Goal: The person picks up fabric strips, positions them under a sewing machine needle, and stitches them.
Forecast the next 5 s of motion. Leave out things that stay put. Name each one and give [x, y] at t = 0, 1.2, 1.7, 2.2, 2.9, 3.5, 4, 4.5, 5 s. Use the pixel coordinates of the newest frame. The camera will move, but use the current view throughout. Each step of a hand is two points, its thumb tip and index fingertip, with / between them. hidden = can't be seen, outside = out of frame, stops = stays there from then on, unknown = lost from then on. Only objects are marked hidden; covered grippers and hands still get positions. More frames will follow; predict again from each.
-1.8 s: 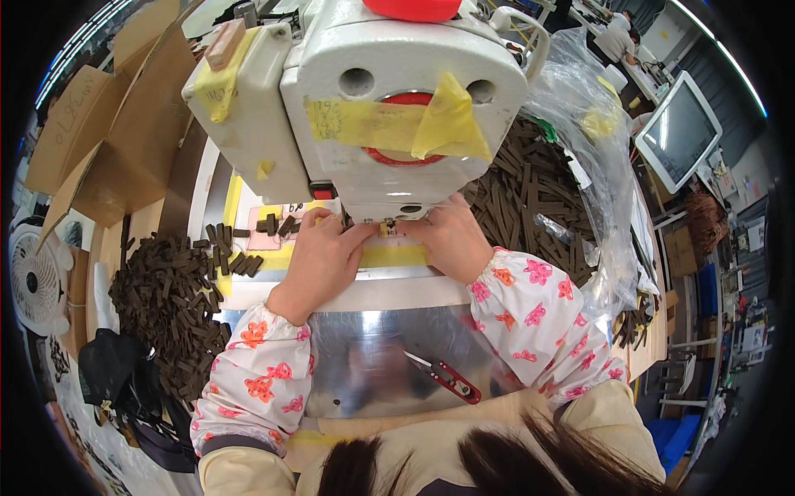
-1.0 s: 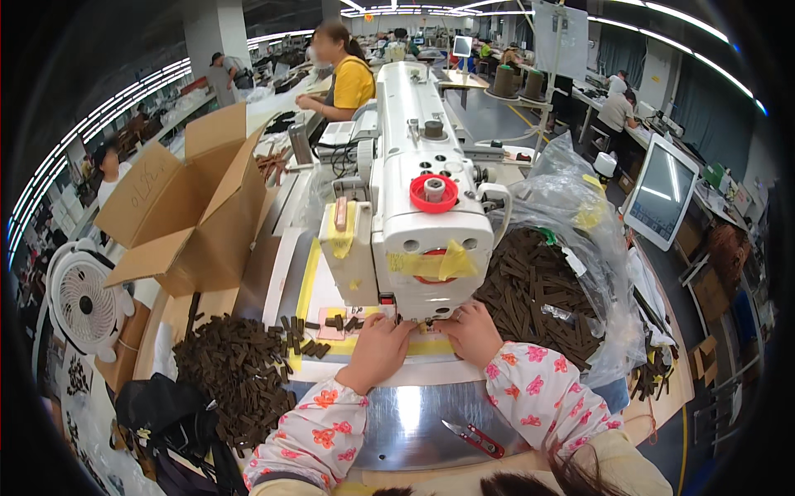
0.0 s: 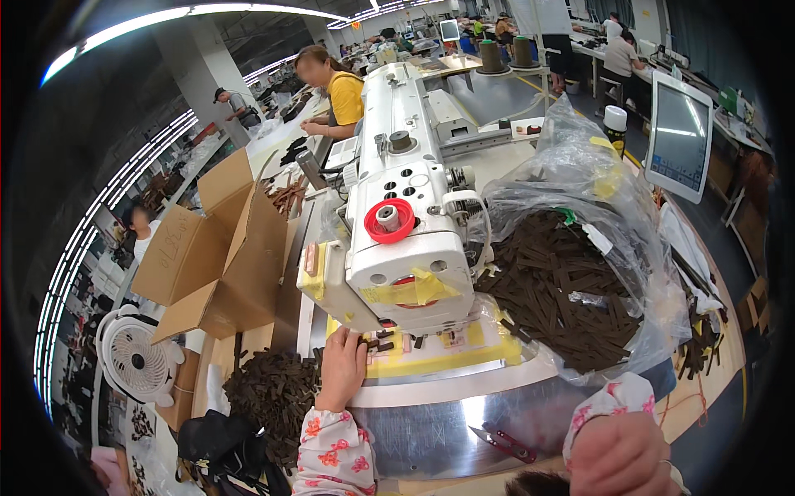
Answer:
dark brown fabric strip: hidden hidden hidden hidden [549, 249] [458, 334] [459, 333] [448, 336] [446, 336]
left hand: [366, 346]/[360, 334] [425, 342]/[420, 338] [423, 346]/[420, 341] [433, 345]/[431, 340] [426, 348]/[430, 334] [423, 344]/[428, 337] [427, 348]/[438, 339] stops

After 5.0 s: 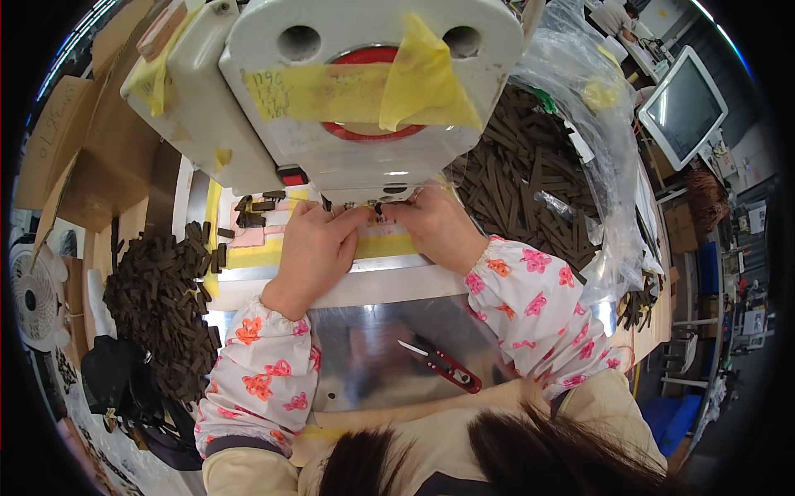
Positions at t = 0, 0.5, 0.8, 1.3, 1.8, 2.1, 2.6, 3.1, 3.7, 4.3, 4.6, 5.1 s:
dark brown fabric strip: hidden hidden hidden hidden hidden hidden hidden hidden [492, 134] [419, 192] [401, 207] [398, 208]
left hand: [353, 227]/[369, 216] [356, 235]/[373, 218] [351, 225]/[364, 214] [351, 229]/[364, 217] [343, 230]/[357, 219] [349, 225]/[359, 215] [348, 221]/[357, 211] [289, 196]/[287, 202] [363, 229]/[355, 213] [359, 237]/[358, 223] [357, 226]/[356, 219] [344, 224]/[357, 209]
right hand: [406, 223]/[394, 214] [409, 227]/[396, 216] [409, 226]/[399, 212] [415, 226]/[400, 216] [402, 223]/[391, 215] [404, 220]/[390, 211] [398, 222]/[385, 216] [406, 200]/[409, 192] [489, 143]/[492, 131] [428, 197]/[427, 190] [421, 203]/[422, 201] [429, 211]/[421, 203]

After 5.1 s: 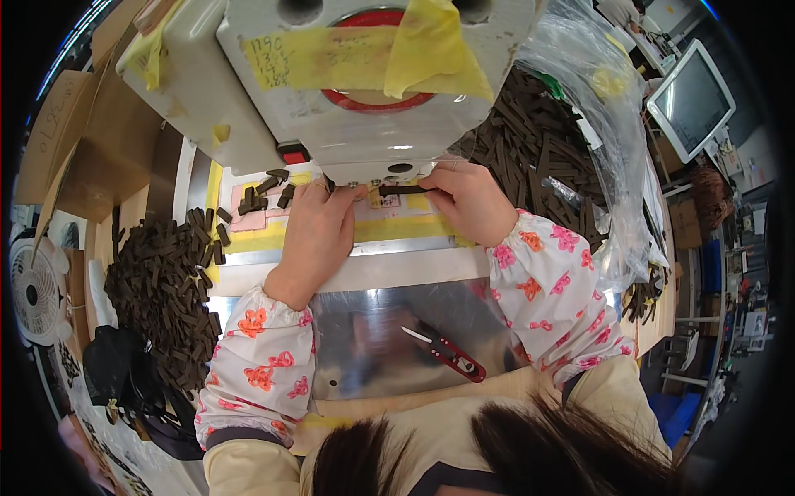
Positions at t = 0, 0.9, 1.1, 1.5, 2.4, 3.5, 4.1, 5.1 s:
dark brown fabric strip: [401, 190] [383, 190] [383, 190] [382, 188] [382, 190] [379, 186] [377, 194] hidden
left hand: [345, 206]/[359, 190] [349, 211]/[370, 195] [350, 211]/[371, 196] [350, 210]/[374, 193] [344, 209]/[366, 187] [342, 204]/[361, 187] [347, 207]/[355, 198] [202, 216]/[210, 207]
right hand: [432, 194]/[424, 185] [410, 201]/[399, 192] [412, 206]/[398, 193] [408, 202]/[395, 191] [412, 202]/[402, 194] [411, 201]/[400, 191] [394, 202]/[392, 192] [495, 137]/[505, 135]

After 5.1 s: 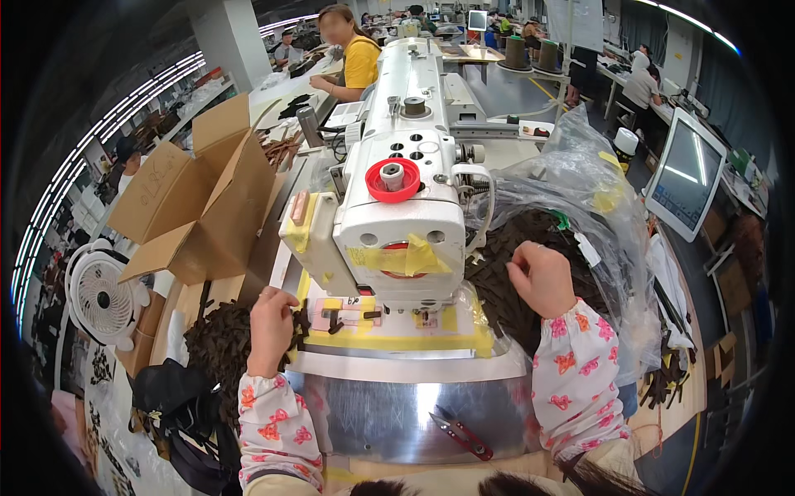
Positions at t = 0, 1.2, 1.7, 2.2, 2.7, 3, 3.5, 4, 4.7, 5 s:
dark brown fabric strip: [512, 264] [433, 324] [439, 312] [438, 314] [430, 313] stops
left hand: [290, 311]/[297, 306] [419, 338]/[423, 326] [407, 318]/[407, 314] [402, 320]/[407, 314] [404, 322]/[411, 316] [405, 320]/[413, 315] [401, 331]/[425, 319] [410, 326]/[421, 315] [405, 326]/[421, 310] [404, 329]/[422, 312]
right hand: [510, 270]/[517, 267] [444, 327]/[442, 317] [463, 312]/[461, 309] [460, 316]/[457, 313] [448, 322]/[440, 315] stops

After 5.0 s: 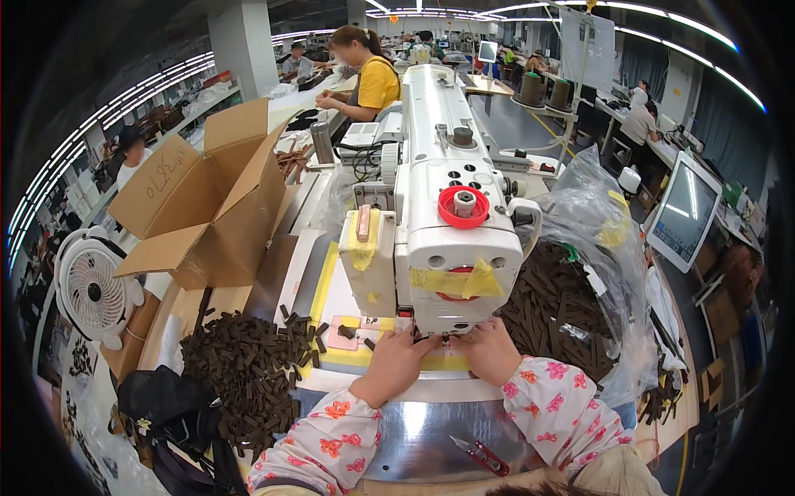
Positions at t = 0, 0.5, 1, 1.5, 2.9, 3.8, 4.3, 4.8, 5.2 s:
dark brown fabric strip: hidden hidden hidden hidden [497, 328] [452, 339] [450, 338] stops
left hand: [417, 352]/[436, 337] [420, 347]/[435, 338] [428, 352]/[434, 341] [362, 319]/[356, 318] [431, 348]/[428, 341] [415, 346]/[427, 336] [421, 348]/[440, 339] [420, 345]/[433, 336] [423, 348]/[442, 338]
right hand: [465, 350]/[455, 341] [467, 347]/[451, 339] [458, 350]/[454, 346] [483, 314]/[489, 312] [499, 326]/[510, 320] [474, 343]/[469, 339] [460, 340]/[456, 334] stops

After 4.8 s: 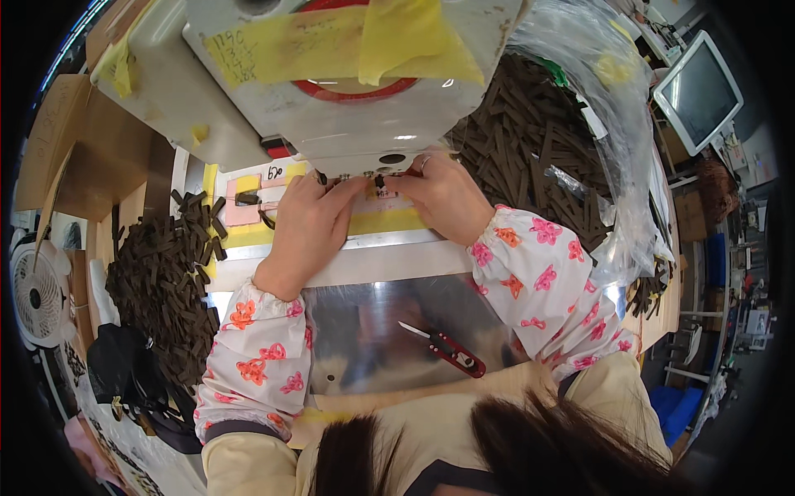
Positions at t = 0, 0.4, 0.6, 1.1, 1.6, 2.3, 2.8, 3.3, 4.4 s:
dark brown fabric strip: [379, 181] [382, 177] [380, 180] [381, 182] [383, 164] [377, 170] [383, 180] hidden hidden
left hand: [346, 197]/[362, 181] [351, 200]/[376, 182] [346, 202]/[368, 181] [339, 204]/[363, 182] [348, 189]/[360, 168] [350, 191]/[360, 174] [356, 200]/[363, 187] [266, 176]/[274, 170] [349, 197]/[348, 192]
right hand: [408, 195]/[393, 186] [406, 191]/[396, 183] [408, 195]/[398, 186] [415, 194]/[400, 187] [432, 169]/[398, 164] [421, 179]/[394, 174] [411, 197]/[399, 188] [439, 156]/[441, 151] [431, 138]/[430, 135]

